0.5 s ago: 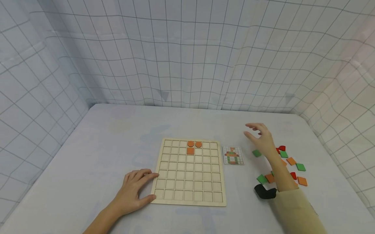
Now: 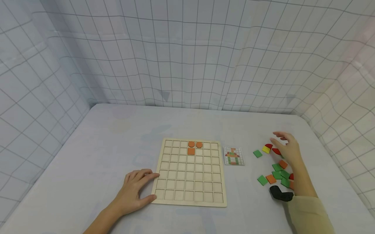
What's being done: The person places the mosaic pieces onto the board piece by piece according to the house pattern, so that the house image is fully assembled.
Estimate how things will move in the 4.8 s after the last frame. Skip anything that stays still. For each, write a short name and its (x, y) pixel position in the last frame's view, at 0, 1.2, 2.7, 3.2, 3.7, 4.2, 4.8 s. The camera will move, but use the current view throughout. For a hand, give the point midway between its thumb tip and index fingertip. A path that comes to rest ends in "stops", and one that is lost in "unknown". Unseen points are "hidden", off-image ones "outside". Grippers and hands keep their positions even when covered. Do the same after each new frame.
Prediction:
red quarter-circle tile: (269, 146) (269, 146) (244, 132) (211, 134) (187, 141) (174, 150) (174, 155)
right hand: (266, 136) (266, 145) (241, 133) (208, 136) (183, 143) (171, 151) (170, 156)

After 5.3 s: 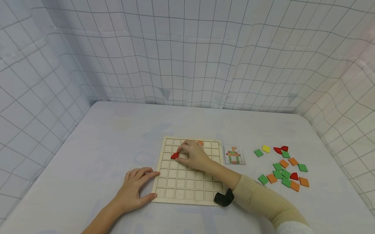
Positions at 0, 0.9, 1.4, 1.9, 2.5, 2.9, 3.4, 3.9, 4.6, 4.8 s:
green square tile: (258, 153) (258, 153) (258, 153) (258, 153) (258, 153) (258, 153) (258, 153) (258, 152) (255, 147) (250, 145)
right hand: (171, 157) (171, 156) (183, 138) (216, 134) (248, 139) (255, 146) (253, 151) (253, 152) (250, 149) (246, 147)

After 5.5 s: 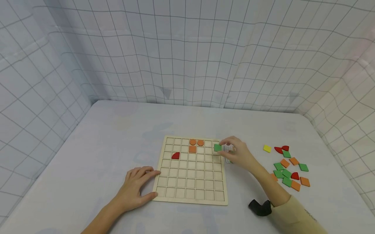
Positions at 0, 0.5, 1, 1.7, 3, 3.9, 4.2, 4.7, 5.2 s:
green square tile: (218, 148) (195, 152) (186, 155) stops
right hand: (213, 149) (190, 153) (181, 156) (179, 156) (217, 141) (255, 166) (260, 173) (258, 179) (257, 178)

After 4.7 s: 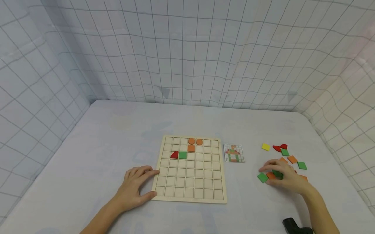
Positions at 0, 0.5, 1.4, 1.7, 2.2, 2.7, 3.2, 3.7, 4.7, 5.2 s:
green square tile: (262, 177) (261, 175) (233, 153) (218, 151) (200, 152) (192, 155) stops
right hand: (257, 177) (256, 176) (226, 155) (213, 153) (194, 154) (187, 156) (186, 157) (186, 156) (250, 132) (277, 139)

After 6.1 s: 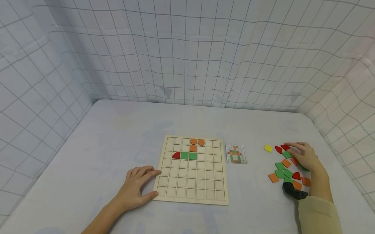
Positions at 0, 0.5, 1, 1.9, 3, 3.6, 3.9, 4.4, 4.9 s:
red quarter-circle tile: (285, 147) (285, 147) (285, 146) (258, 134) (204, 154) (202, 156) stops
right hand: (281, 146) (278, 146) (278, 145) (250, 135) (196, 156) (193, 157) (193, 158) (193, 157) (195, 155)

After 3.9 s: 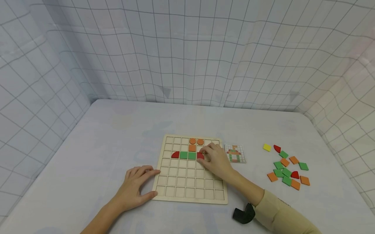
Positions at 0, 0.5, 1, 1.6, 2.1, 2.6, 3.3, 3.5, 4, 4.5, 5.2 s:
red quarter-circle tile: (277, 148) (277, 148) (277, 148) (277, 148) (277, 148) (277, 148) (274, 147) (274, 147) (274, 141) (250, 133) (203, 145)
right hand: (192, 157) (192, 157) (194, 154) (243, 132) (269, 138) (274, 145) (269, 146) (269, 147) (269, 141) (246, 134) (200, 147)

